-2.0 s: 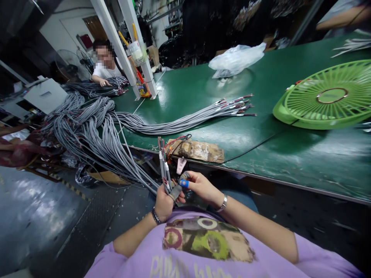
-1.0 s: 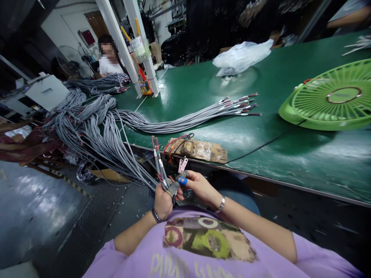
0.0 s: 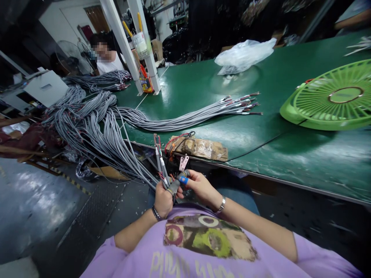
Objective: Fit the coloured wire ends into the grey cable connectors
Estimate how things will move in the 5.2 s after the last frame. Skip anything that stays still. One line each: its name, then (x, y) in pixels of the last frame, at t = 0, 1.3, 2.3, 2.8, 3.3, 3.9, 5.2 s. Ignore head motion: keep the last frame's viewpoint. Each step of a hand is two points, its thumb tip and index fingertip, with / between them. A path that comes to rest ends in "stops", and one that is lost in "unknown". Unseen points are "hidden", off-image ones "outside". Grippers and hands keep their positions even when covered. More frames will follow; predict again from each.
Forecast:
bunch of grey cables with coloured wire ends: (165, 178) (168, 174) (164, 167) (164, 169) (164, 172) (166, 173) (170, 176)
right hand: (180, 178)/(181, 181) (190, 156)/(182, 165) (190, 153)/(179, 163) (189, 155)/(181, 162) unknown

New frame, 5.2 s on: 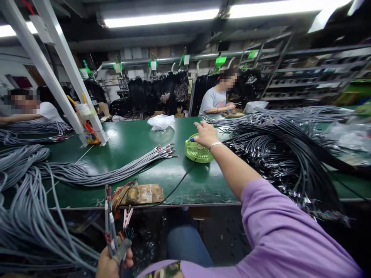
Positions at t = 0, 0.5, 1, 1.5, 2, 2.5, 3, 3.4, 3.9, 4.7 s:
bunch of grey cables with coloured wire ends: (112, 241) (114, 242) (109, 239) (107, 246) (108, 249) (102, 250) (104, 239) (110, 237) (102, 243) (107, 240)
left hand: (129, 243)/(128, 246) (129, 238)/(128, 246) (125, 235)/(125, 243) (124, 245)/(126, 253) (125, 250)/(125, 255) (120, 244)/(121, 254) (121, 235)/(123, 241) (125, 234)/(125, 241) (120, 239)/(121, 247) (122, 234)/(123, 244)
right hand: (191, 139)/(194, 126) (198, 143)/(205, 132) unknown

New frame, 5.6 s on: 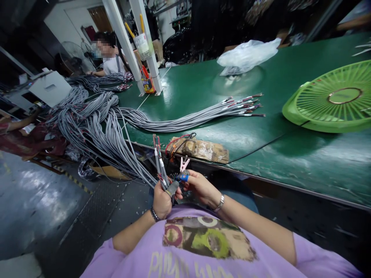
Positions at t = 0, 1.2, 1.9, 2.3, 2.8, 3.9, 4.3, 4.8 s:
bunch of grey cables with coloured wire ends: (163, 177) (169, 173) (163, 176) (166, 173) (167, 173) (178, 181) (158, 178) (171, 178)
left hand: (178, 181)/(174, 185) (183, 176)/(178, 179) (178, 178)/(174, 181) (179, 174)/(175, 177) (180, 176)/(175, 180) (191, 200)/(191, 194) (173, 178)/(176, 176) (186, 184)/(188, 183)
right hand: (180, 176)/(185, 180) (188, 157)/(182, 162) (187, 158)/(181, 166) (187, 157)/(181, 164) (189, 156)/(182, 162) (185, 183)/(185, 187) (181, 197)/(183, 201) (179, 196)/(185, 200)

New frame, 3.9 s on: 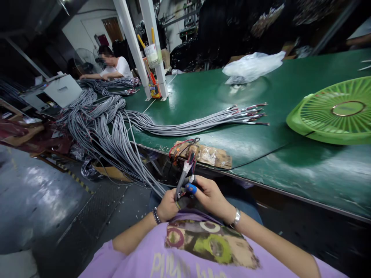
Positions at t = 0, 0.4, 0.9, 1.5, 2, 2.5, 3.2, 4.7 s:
bunch of grey cables with coloured wire ends: (180, 184) (161, 179) (174, 181) (178, 183) (167, 180) (171, 182) stops
left hand: (193, 203)/(193, 198) (176, 180)/(179, 179) (188, 186)/(191, 186) (192, 194)/(187, 193) (181, 183)/(182, 191) (187, 187)/(185, 196) (185, 186)/(184, 195) (187, 189)/(186, 199)
right hand: (188, 185)/(187, 189) (184, 200)/(184, 204) (181, 199)/(186, 204) (183, 186)/(188, 191) (185, 183)/(189, 187) (183, 182)/(187, 187) (183, 182)/(186, 187) (188, 180)/(186, 180)

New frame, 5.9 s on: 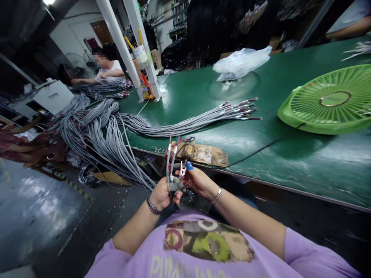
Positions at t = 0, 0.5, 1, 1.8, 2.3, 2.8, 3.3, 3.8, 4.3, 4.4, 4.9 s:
bunch of grey cables with coloured wire ends: (170, 176) (172, 175) (171, 180) (171, 177) (168, 178) (171, 177) (164, 180) (169, 179) (170, 179) (170, 179) (179, 184)
left hand: (183, 182)/(180, 186) (182, 182)/(181, 186) (185, 186)/(182, 193) (184, 182)/(183, 187) (181, 183)/(180, 187) (183, 182)/(183, 187) (179, 183)/(177, 187) (181, 181)/(179, 185) (182, 181)/(180, 185) (182, 182)/(179, 186) (189, 193)/(187, 194)
right hand: (185, 162)/(178, 169) (185, 160)/(180, 169) (186, 164)/(182, 170) (187, 161)/(182, 170) (186, 164)/(181, 169) (186, 160)/(181, 166) (186, 165)/(181, 170) (187, 162)/(181, 167) (187, 161)/(181, 168) (190, 162)/(181, 170) (182, 187)/(183, 189)

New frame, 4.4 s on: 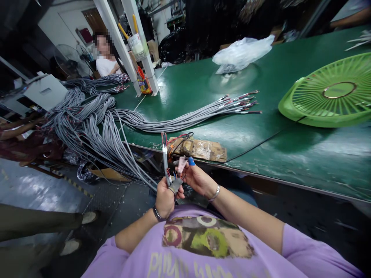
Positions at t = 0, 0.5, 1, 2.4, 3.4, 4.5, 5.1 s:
bunch of grey cables with coloured wire ends: (168, 175) (177, 181) (168, 179) (169, 173) (168, 172) (169, 173) (165, 173)
left hand: (180, 178)/(178, 182) (188, 189)/(185, 190) (180, 182)/(179, 188) (181, 179)/(181, 181) (181, 178)/(179, 180) (182, 178)/(180, 181) (179, 178)/(178, 180)
right hand: (188, 158)/(180, 166) (180, 184)/(182, 185) (183, 180)/(184, 182) (185, 161)/(181, 170) (186, 159)/(181, 165) stops

